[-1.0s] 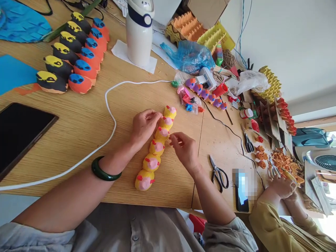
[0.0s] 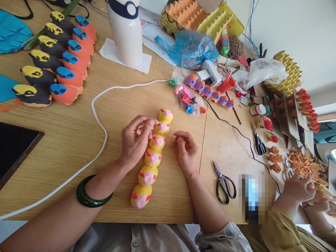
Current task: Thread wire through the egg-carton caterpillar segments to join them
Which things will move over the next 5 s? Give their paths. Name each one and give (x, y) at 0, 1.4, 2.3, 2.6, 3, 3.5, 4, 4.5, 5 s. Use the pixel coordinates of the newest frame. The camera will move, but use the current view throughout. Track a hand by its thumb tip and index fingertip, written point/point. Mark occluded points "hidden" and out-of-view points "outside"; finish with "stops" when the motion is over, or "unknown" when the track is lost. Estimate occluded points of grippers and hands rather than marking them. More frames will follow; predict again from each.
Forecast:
small clear bag of black clay: (195, 105) (192, 101) (187, 126) (173, 133) (168, 128) (169, 125) (171, 133) (171, 139) (167, 137)
left hand: (152, 119)/(156, 124) (152, 119)/(153, 116) (163, 124)/(163, 128) (180, 147)/(173, 140) (170, 135)/(170, 138) (163, 135)/(164, 138) (163, 134)/(169, 131) (167, 139)/(169, 141) (162, 137)/(166, 137)
right hand: (179, 136)/(175, 135) (196, 108)/(191, 92) (183, 132)/(183, 125) (170, 140)/(171, 129) (169, 142)/(169, 129) (179, 137)/(174, 137) (173, 139)/(171, 139) (174, 136)/(178, 137) (166, 143)/(169, 137)

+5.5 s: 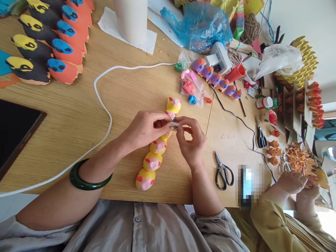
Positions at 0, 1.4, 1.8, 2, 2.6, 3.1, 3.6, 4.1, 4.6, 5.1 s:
small clear bag of black clay: (173, 124) (174, 125) (177, 124) (177, 124) (183, 127) (187, 121) (180, 122) (183, 125) (182, 124) (177, 122)
left hand: (172, 126)/(174, 125) (178, 123)/(176, 121) (182, 122)/(176, 121) (182, 122)/(174, 121) (174, 118)/(172, 115) (162, 102)/(176, 102) (175, 120)/(185, 101) (190, 152)/(195, 110) (175, 113)/(180, 107) (178, 118)/(172, 115)
right hand: (180, 126)/(177, 126) (179, 122)/(177, 127) (184, 120)/(183, 128) (183, 119)/(180, 129) (190, 120)/(187, 126) (193, 119)/(191, 120) (187, 119)/(186, 123) (186, 120)/(183, 125) (189, 119)/(184, 124) (192, 122)/(189, 121)

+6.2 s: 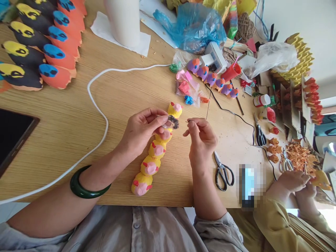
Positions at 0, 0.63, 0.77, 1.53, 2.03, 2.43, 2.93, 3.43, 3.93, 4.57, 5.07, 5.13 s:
small piece of black clay: (187, 121) (185, 126) (186, 124) (177, 126) (177, 126) (179, 126) (182, 126) hidden hidden hidden hidden hidden
right hand: (190, 121)/(186, 123) (188, 127)/(185, 125) (189, 125)/(186, 124) (178, 128)/(176, 128) (178, 129)/(176, 129) (180, 129)/(178, 128) (183, 130)/(182, 127) (182, 126)/(180, 124) (178, 128)/(175, 123) (175, 128)/(173, 122) (170, 130)/(171, 125) (170, 129)/(171, 125)

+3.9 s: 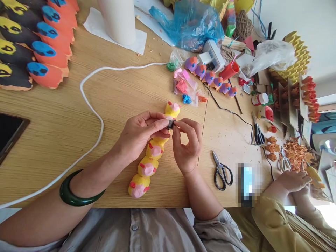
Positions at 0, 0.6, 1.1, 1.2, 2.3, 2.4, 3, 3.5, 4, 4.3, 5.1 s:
small piece of black clay: hidden hidden hidden hidden (178, 118) (176, 121) (180, 126) (174, 127) (181, 121) stops
left hand: (172, 120)/(165, 119) (166, 117)/(161, 115) (166, 117)/(168, 116) (165, 118)/(170, 117) (162, 112)/(162, 110) (162, 112)/(163, 111) (164, 115)/(166, 114) (163, 115)/(165, 114) stops
right hand: (175, 127)/(172, 123) (173, 128)/(169, 121) (167, 130)/(168, 124) (167, 129)/(168, 125) (178, 124)/(175, 117) (177, 126)/(174, 119) (186, 123)/(180, 128) (176, 125)/(172, 129) (186, 118)/(183, 118) (180, 123)/(184, 114) (184, 123)/(187, 116)

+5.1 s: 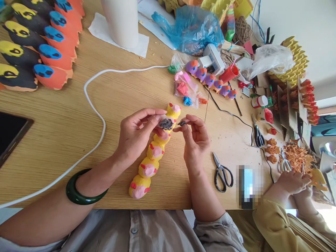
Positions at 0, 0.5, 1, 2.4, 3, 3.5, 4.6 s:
small clear bag of black clay: (165, 123) (165, 119) (163, 121) (168, 134) (174, 131) (170, 134) (170, 123)
left hand: (163, 115)/(166, 114) (162, 114)/(162, 108) (161, 115)/(162, 111) (172, 125)/(176, 121) (173, 133)/(177, 116) (175, 132)/(174, 124) (173, 128)/(172, 116)
right hand: (185, 125)/(188, 118) (191, 119)/(189, 117) (191, 118)/(185, 115) (172, 130)/(173, 131) (177, 126)/(177, 129) (175, 128)/(175, 130) (171, 125)/(174, 128)

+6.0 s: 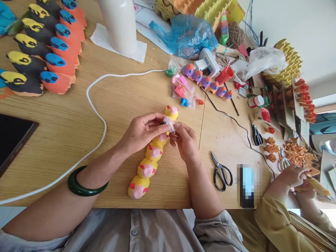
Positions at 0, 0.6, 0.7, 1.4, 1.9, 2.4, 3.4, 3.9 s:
small clear bag of black clay: (167, 125) (169, 124) (170, 124) (161, 131) (158, 133) (197, 95) stops
small piece of black clay: hidden hidden hidden hidden hidden hidden (158, 116) (177, 113)
left hand: (173, 126)/(170, 122) (171, 128)/(170, 121) (172, 128)/(171, 123) (169, 123)/(164, 129) (163, 116)/(158, 130) (146, 100)/(155, 110) (162, 111)/(159, 127) (163, 114)/(172, 118)
right hand: (173, 124)/(173, 131) (175, 121)/(176, 128) (175, 122)/(177, 129) (166, 128)/(169, 136) (166, 128)/(168, 134) unknown

